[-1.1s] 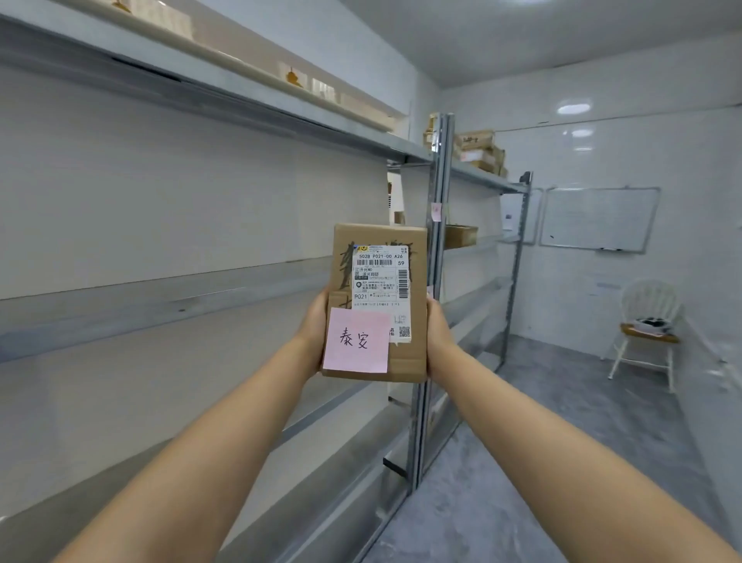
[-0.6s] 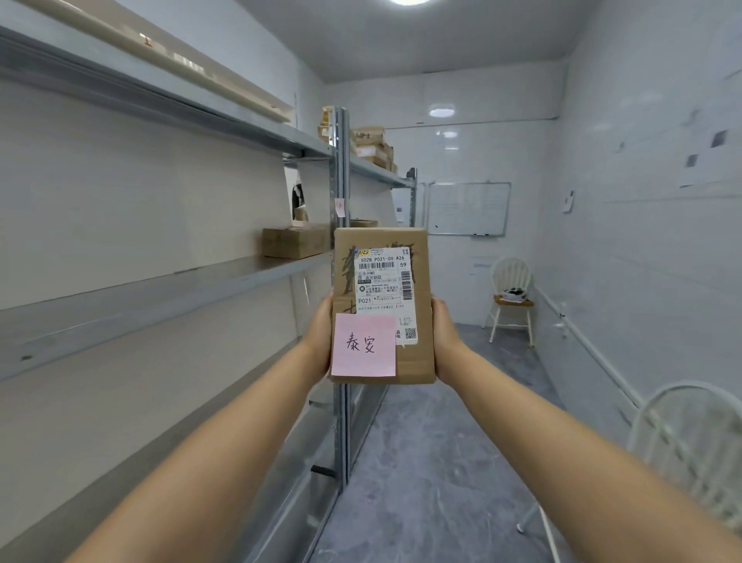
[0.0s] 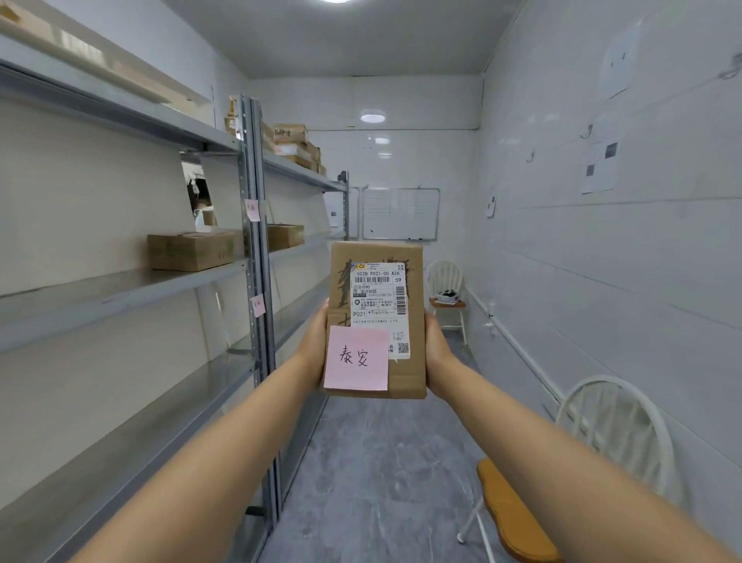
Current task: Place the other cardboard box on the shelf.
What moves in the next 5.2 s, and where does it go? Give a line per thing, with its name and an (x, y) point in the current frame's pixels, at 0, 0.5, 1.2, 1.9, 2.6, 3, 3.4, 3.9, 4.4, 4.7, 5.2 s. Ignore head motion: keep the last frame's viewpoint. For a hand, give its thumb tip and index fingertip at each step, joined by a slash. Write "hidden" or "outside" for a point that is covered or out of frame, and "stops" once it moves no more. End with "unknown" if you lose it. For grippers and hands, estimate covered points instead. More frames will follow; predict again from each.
small cardboard box with white shipping label and pink sticky note: (376, 319) (417, 298) (397, 272) (341, 278) (268, 303) (248, 326) (226, 330) (218, 334) (214, 346) (218, 352) (218, 352)
left hand: (340, 304)/(367, 320) (390, 282)/(416, 294) (378, 262)/(394, 269) (326, 270)/(340, 275) (254, 296)/(270, 297) (235, 322)/(252, 322) (210, 326)/(228, 326) (201, 325)/(219, 326) (207, 332)/(211, 341) (205, 341)/(214, 350) (216, 341)/(199, 368)
right hand: (414, 308)/(385, 319) (444, 289)/(423, 299) (418, 268)/(403, 274) (355, 274)/(345, 279) (276, 295)/(271, 303) (257, 313)/(251, 323) (238, 319)/(235, 327) (225, 323)/(221, 332) (222, 329)/(216, 342) (240, 320)/(229, 341) (236, 331)/(227, 345)

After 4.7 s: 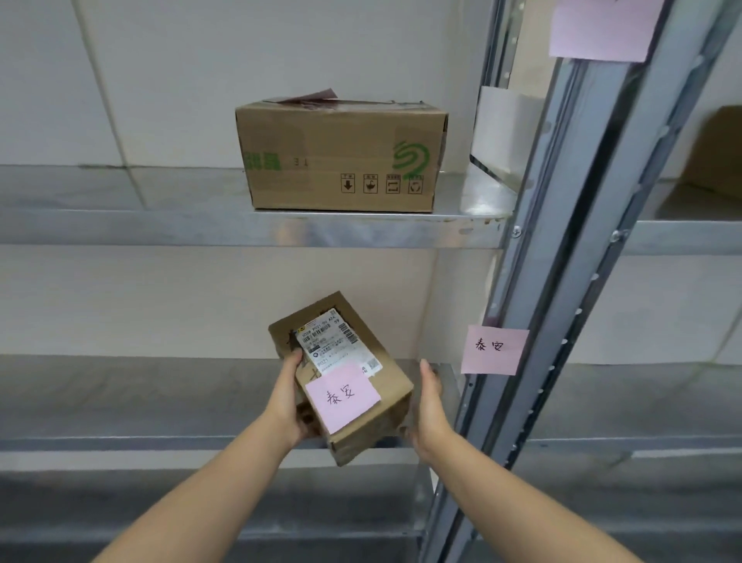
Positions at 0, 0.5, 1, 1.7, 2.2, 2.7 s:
small cardboard box with white shipping label and pink sticky note: (341, 376) (355, 374) (364, 378) (368, 381) stops
left hand: (305, 348)/(330, 369) (329, 359)/(312, 374) (310, 363)/(322, 376) (313, 361)/(333, 369) (299, 336)/(301, 336) (212, 337)/(241, 331)
right hand: (417, 351)/(422, 364) (399, 367)/(405, 369) (432, 354)/(396, 372) (432, 363)/(404, 378) (442, 356)/(422, 360) (412, 360)/(410, 359)

